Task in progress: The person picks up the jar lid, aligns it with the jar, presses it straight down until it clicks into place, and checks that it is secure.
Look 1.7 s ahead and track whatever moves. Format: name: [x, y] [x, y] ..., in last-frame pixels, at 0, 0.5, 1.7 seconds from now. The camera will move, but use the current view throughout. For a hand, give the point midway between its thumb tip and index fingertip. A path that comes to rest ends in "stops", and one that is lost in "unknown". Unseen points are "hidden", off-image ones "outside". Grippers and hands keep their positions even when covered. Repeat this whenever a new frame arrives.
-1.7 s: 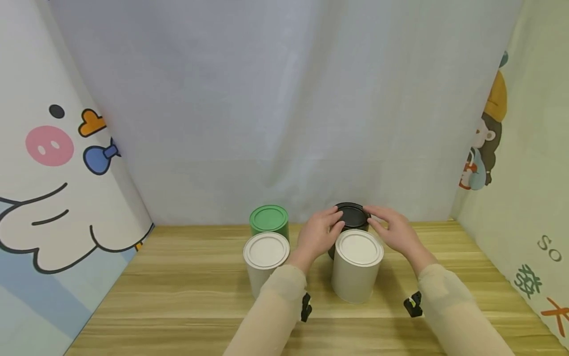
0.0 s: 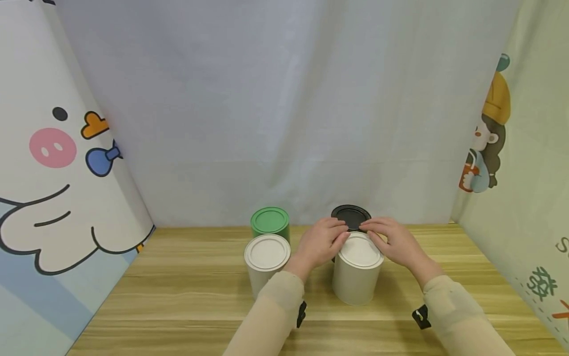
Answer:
right hand: [356, 227] [356, 227] [355, 216]

